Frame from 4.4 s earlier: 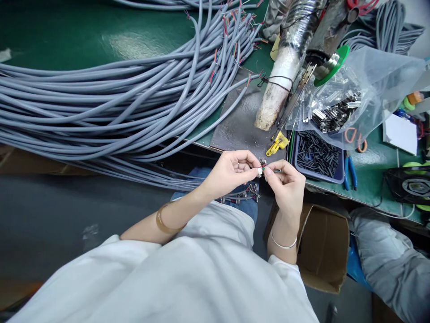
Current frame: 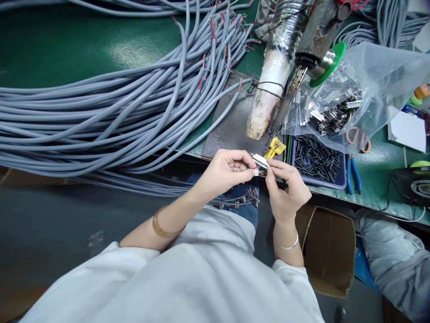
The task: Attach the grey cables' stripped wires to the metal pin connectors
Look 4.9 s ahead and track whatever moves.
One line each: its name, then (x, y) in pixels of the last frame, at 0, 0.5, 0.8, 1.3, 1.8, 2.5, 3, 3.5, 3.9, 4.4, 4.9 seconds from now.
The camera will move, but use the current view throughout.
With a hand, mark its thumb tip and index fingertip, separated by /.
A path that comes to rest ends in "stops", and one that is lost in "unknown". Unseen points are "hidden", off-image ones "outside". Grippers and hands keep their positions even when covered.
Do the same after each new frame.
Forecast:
grey cable with metal pin connector: (260, 163) (259, 156) (261, 153) (262, 151) (264, 150) (262, 152) (262, 149) (262, 157) (259, 237) (206, 179) (209, 183)
yellow plastic clip: (275, 148) (275, 148) (275, 148) (275, 148) (275, 148) (275, 148) (275, 148) (275, 148) (273, 148) (274, 150) (265, 161)
left hand: (259, 174)/(254, 170) (260, 165)/(252, 165) (262, 159)/(253, 160) (261, 159)/(255, 160) (262, 158)/(257, 159) (260, 159)/(254, 159) (260, 155)/(254, 158) (260, 166)/(255, 167) (253, 237)/(256, 240) (200, 185)/(196, 183) (193, 195)/(189, 185)
right hand: (268, 170)/(267, 171) (265, 169)/(265, 171) (267, 165)/(267, 167) (266, 161)/(267, 163) (268, 160)/(269, 162) (267, 163)/(268, 167) (267, 159)/(267, 162) (276, 171)/(274, 171) (268, 153)/(277, 162) (265, 168)/(275, 181) (267, 172)/(275, 182)

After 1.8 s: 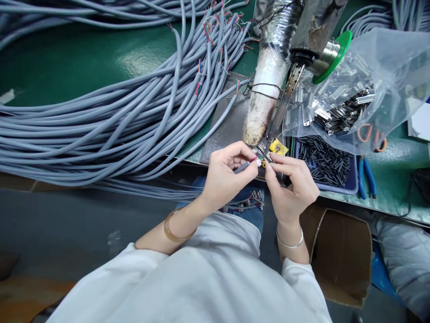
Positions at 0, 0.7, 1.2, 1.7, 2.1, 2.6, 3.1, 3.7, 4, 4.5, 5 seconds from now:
grey cable with metal pin connector: (263, 155) (260, 157) (261, 155) (262, 162) (262, 245) (203, 187) (197, 199) (259, 171) (261, 162) (261, 157) (264, 164)
yellow plastic clip: (277, 149) (277, 149) (277, 149) (277, 149) (275, 151) (274, 155) (266, 165) (280, 161) stops
left hand: (261, 163)/(255, 165) (259, 165)/(252, 165) (259, 161)/(253, 164) (260, 172)/(254, 173) (256, 244)/(259, 248) (196, 194)/(194, 191) (177, 214)/(177, 199) (260, 174)/(250, 174) (264, 167)/(253, 168) (261, 163)/(254, 164) (264, 168)/(256, 168)
right hand: (268, 165)/(268, 168) (267, 169)/(267, 173) (266, 164)/(266, 168) (277, 177)/(273, 178) (269, 157)/(280, 166) (265, 174)/(276, 188) (268, 178)/(277, 188) (277, 185)/(276, 183) (270, 176)/(267, 180) (270, 170)/(269, 175) (278, 171)/(274, 171)

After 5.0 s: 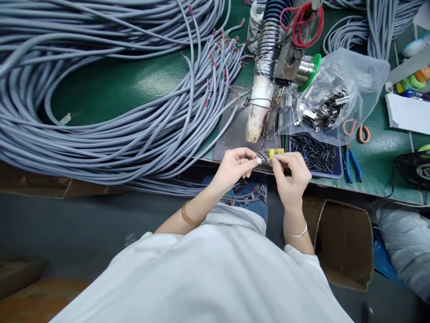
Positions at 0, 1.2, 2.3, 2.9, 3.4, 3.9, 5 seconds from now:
grey cable with metal pin connector: (263, 157) (259, 156) (260, 150) (260, 153) (265, 172) (267, 173) (259, 168)
left hand: (263, 160)/(257, 160) (263, 159)/(256, 161) (263, 156)/(256, 157) (261, 161)/(254, 161) (259, 175)/(256, 168) (254, 186)/(253, 185) (258, 176)/(250, 176)
right hand: (274, 161)/(271, 161) (268, 168)/(266, 169) (266, 160)/(263, 161) (266, 166)/(265, 166) (266, 175)/(269, 178) (271, 171)/(276, 175) (291, 177)/(296, 168)

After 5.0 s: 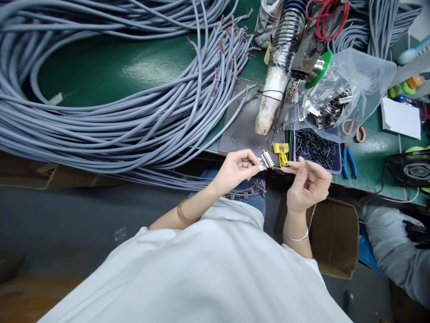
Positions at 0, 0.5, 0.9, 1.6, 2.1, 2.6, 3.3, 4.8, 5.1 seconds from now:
grey cable with metal pin connector: (267, 161) (265, 155) (268, 147) stops
left hand: (265, 169)/(257, 168) (266, 163)/(261, 163) (265, 153)/(264, 155) stops
right hand: (297, 170)/(304, 161) (271, 169)/(271, 170) (272, 162)/(272, 165) (274, 156)/(273, 157) (272, 156)/(272, 157) (272, 154)/(271, 154) (272, 154)/(271, 153) (273, 156)/(273, 157) (272, 157)/(272, 159)

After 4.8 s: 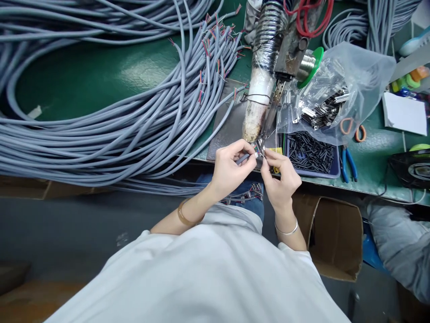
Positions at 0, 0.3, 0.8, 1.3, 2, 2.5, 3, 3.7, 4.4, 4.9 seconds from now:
grey cable with metal pin connector: (259, 151) (259, 152) (262, 165) (250, 175) (242, 167) (267, 187) (263, 183) (262, 164) (261, 163) (264, 170)
thin silver wire: hidden hidden hidden hidden (273, 153) (310, 145) (299, 145) (294, 148) (284, 155) (285, 152)
left hand: (253, 158)/(253, 159) (254, 157)/(252, 159) (256, 175)/(257, 175) (245, 196)/(256, 184) (237, 185)/(238, 173) (256, 196)/(261, 191) (257, 191)/(255, 194) (258, 174)/(255, 177) (257, 174)/(255, 176) (257, 183)/(257, 181)
right hand: (264, 163)/(264, 164) (263, 164)/(263, 167) (264, 168)/(265, 170) (247, 181)/(249, 179) (238, 184)/(236, 180) (312, 166)/(307, 168) (300, 156)/(299, 157) (301, 168)/(298, 168) (274, 175)/(271, 179) (269, 176)/(272, 164)

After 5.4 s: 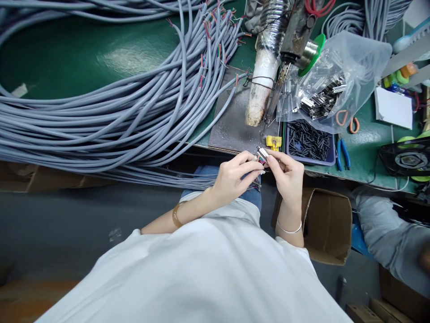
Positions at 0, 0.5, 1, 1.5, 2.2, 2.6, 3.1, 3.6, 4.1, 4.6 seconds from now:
grey cable with metal pin connector: (262, 155) (259, 153) (257, 144) (260, 136) (261, 133) (261, 133) (260, 137) (261, 146) (262, 165) (253, 181)
thin silver wire: hidden hidden hidden hidden hidden hidden (275, 125) (276, 128) (307, 140) (288, 138)
left hand: (260, 171)/(264, 170) (259, 165)/(254, 165) (257, 154)/(250, 156) (260, 142)/(251, 144) (261, 138)/(249, 142) (260, 140)/(251, 143) (259, 143)/(249, 146) (261, 146)/(252, 150) (263, 172)/(257, 172) (229, 131)/(230, 126)
right hand: (268, 157)/(264, 151) (266, 154)/(260, 149) (280, 151)/(281, 140) (267, 147)/(268, 149) (268, 141)/(266, 143) (267, 140)/(265, 143) (266, 148)/(265, 150) (268, 151)/(268, 153) (318, 163)/(324, 160) (284, 154)/(289, 156)

